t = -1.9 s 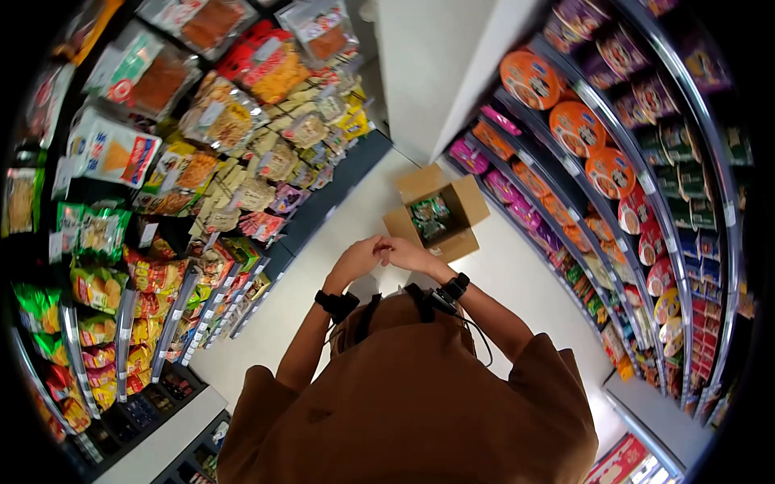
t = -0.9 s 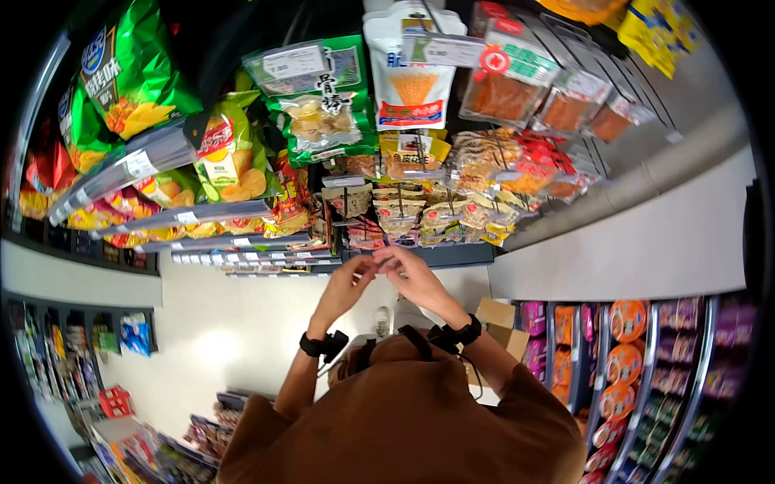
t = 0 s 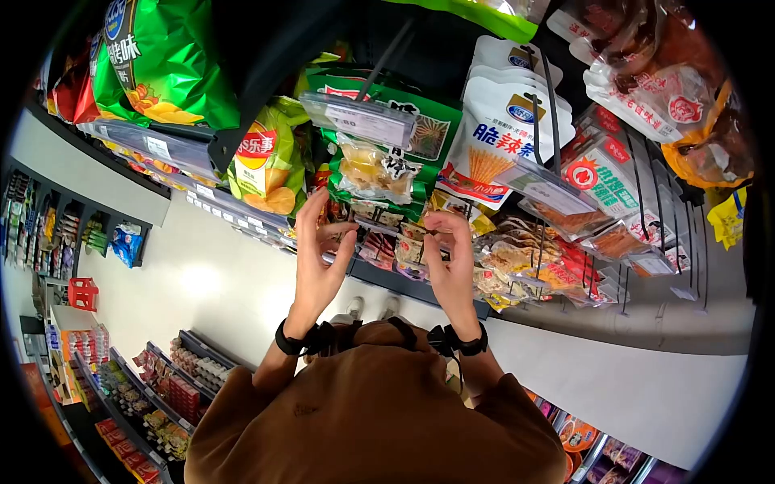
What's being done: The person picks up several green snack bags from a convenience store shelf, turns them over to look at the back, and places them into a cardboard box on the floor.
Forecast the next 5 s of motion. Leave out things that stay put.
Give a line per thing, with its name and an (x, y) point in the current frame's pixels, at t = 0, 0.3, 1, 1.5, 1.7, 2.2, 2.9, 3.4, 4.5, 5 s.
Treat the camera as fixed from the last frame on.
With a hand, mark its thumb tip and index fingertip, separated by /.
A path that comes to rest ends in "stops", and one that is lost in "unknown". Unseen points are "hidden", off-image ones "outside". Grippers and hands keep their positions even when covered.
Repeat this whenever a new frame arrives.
green snack bag with clear window: (381, 151) (381, 151) (385, 156) (383, 163) (380, 166) (378, 177) (368, 188) (367, 233) (415, 437) outside
left hand: (351, 231)/(326, 191) (354, 218)/(325, 169) (349, 212)/(328, 170) (338, 217)/(324, 184) (330, 219)/(321, 193) (321, 230)/(314, 203) (312, 234)/(307, 207) (316, 271)/(319, 245) (374, 445)/(389, 427) outside
right hand: (427, 235)/(431, 217) (422, 220)/(431, 200) (405, 209)/(421, 194) (398, 226)/(419, 209) (394, 236)/(418, 216) (390, 251)/(417, 227) (389, 251)/(421, 226) (385, 287)/(409, 262) (424, 463)/(430, 453) outside

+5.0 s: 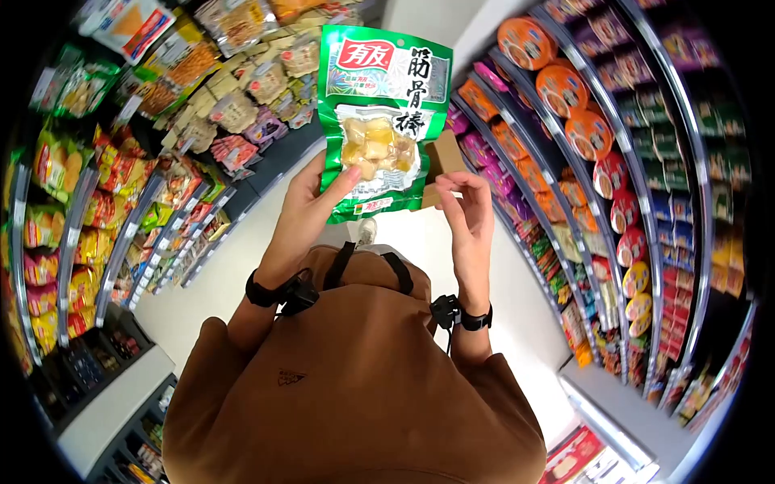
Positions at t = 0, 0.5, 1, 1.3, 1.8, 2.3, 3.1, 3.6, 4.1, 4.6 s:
green snack bag with clear window: (381, 121) (498, 168) (482, 149) (462, 154) (455, 169) (458, 172) (489, 185) (466, 197) (446, 198) (437, 201)
left hand: (356, 168)/(363, 148) (462, 172)/(467, 168) (444, 160)/(455, 151) (431, 179)/(440, 159) unknown
right hand: (442, 191)/(449, 173) (497, 238)/(513, 219) (485, 220)/(506, 188) (463, 221)/(486, 184) (455, 233)/(477, 193) (459, 238)/(482, 200) (455, 249)/(479, 205) (483, 248)/(464, 215) (470, 248)/(451, 224) (453, 246)/(438, 223)

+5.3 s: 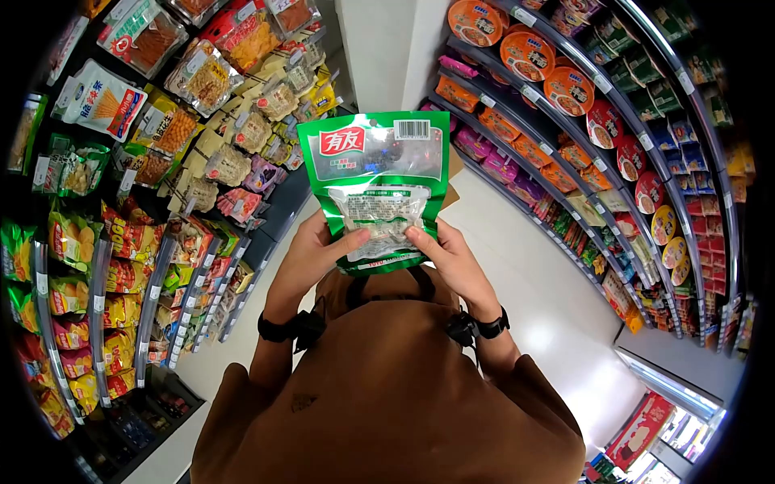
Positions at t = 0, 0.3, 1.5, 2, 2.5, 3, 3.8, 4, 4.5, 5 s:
green snack bag with clear window: (379, 191) (389, 188) (398, 166) (403, 166) (405, 159) (402, 162) (387, 157) (384, 152) (333, 108) (300, 63)
left hand: (365, 231)/(363, 204) (378, 227)/(373, 196) (386, 206)/(381, 181) (391, 208)/(386, 182) (389, 201)/(382, 169) (385, 204)/(378, 169) (375, 198)/(365, 164) (369, 189)/(362, 158) (325, 140)/(317, 116) (283, 88)/(286, 72)
right hand: (410, 228)/(394, 215) (421, 222)/(406, 213) (423, 203)/(420, 201) (430, 205)/(429, 184) (432, 200)/(429, 177) (427, 204)/(425, 181) (414, 191)/(417, 165) (412, 184)/(416, 162) (387, 145)/(396, 124) (335, 90)/(351, 65)

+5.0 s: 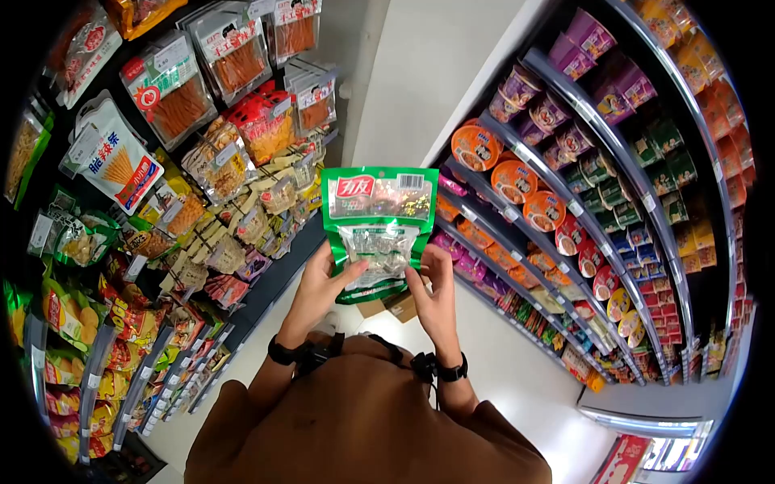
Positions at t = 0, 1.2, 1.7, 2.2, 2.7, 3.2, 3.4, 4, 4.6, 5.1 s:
green snack bag with clear window: (377, 234) (353, 232) (351, 234) (329, 233) (325, 229) (324, 233) (324, 234) (327, 237) (302, 235) (309, 240)
left hand: (365, 260)/(360, 236) (332, 259)/(336, 236) (333, 257)/(335, 233) (313, 254)/(317, 232) (311, 256)/(310, 233) (312, 263)/(311, 239) (311, 265)/(311, 239) (306, 266)/(313, 250) (300, 281)/(298, 245) (302, 286)/(305, 250)
right hand: (407, 268)/(421, 246) (378, 269)/(376, 261) (375, 269)/(372, 262) (361, 266)/(358, 261) (379, 267)/(385, 257) (354, 282)/(358, 271) (347, 287)/(350, 266) (335, 298)/(343, 268) (297, 309)/(315, 262) (295, 313)/(322, 262)

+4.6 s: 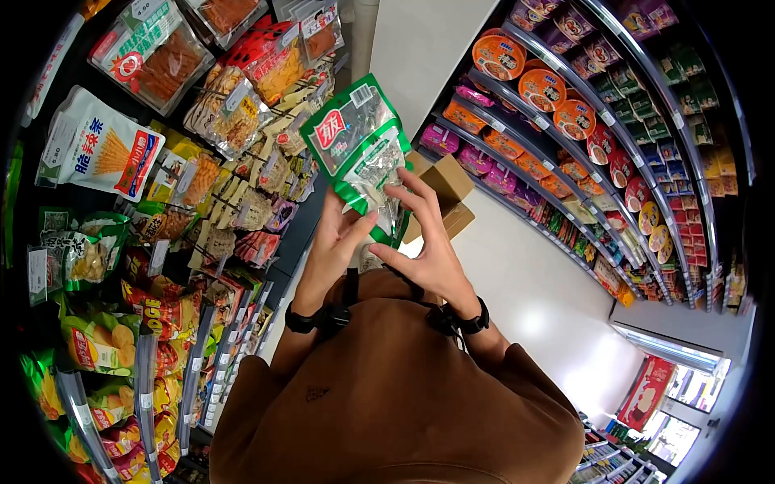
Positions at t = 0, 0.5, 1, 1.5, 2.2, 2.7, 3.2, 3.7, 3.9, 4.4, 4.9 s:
green snack bag with clear window: (366, 157) (379, 161) (402, 161) (400, 170) (453, 191) (479, 195) (416, 201) (416, 201) (416, 201) (416, 201) hidden
left hand: (374, 212)/(361, 171) (381, 218)/(372, 175) (371, 220)/(368, 185) (373, 206)/(373, 190) (421, 199)/(413, 196) (460, 195)/(451, 193) (442, 190)/(435, 186) (448, 207)/(443, 205) (433, 210)/(430, 206) (318, 231)/(319, 224) (248, 239)/(249, 230)
right hand: (376, 247)/(391, 186) (375, 252)/(401, 184) (433, 204)/(430, 174) (441, 204)/(432, 176) (477, 217)/(475, 223) (501, 213)/(501, 220) (501, 200)/(495, 203) (458, 212)/(453, 212) (433, 210)/(428, 210) (323, 227)/(320, 226) (254, 233)/(255, 233)

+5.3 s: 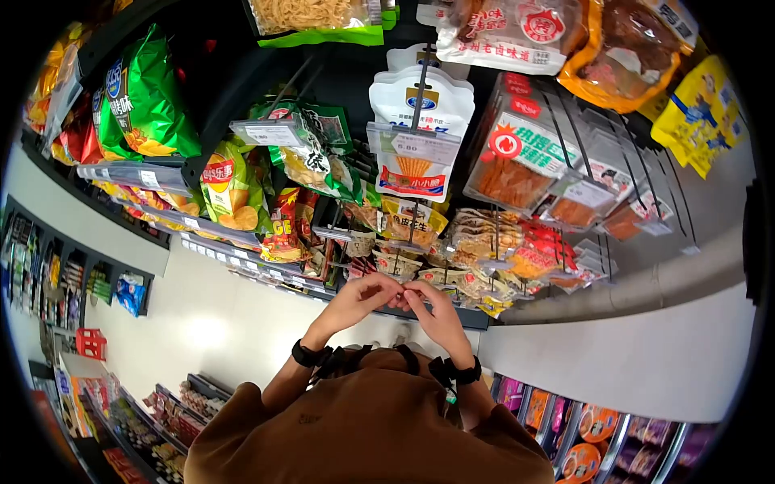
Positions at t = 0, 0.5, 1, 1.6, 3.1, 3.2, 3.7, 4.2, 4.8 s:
green snack bag with clear window: (317, 155) (317, 155) (317, 155) (309, 158) (295, 197) (295, 204) (305, 241) (342, 304) (455, 447)
left hand: (392, 290)/(401, 288) (324, 245)/(332, 247) (294, 198)/(272, 173) (291, 198)/(275, 173) (258, 260)/(249, 227) (260, 265)/(251, 232) (269, 283)/(264, 275) (309, 325)/(307, 315) (427, 447)/(434, 437)
right hand: (407, 291)/(402, 289) (380, 250)/(374, 240) (341, 212)/(343, 177) (330, 200)/(337, 186) (328, 227)/(327, 232) (331, 233)/(329, 236) (333, 271)/(330, 276) (368, 342)/(364, 332) (456, 473)/(456, 462)

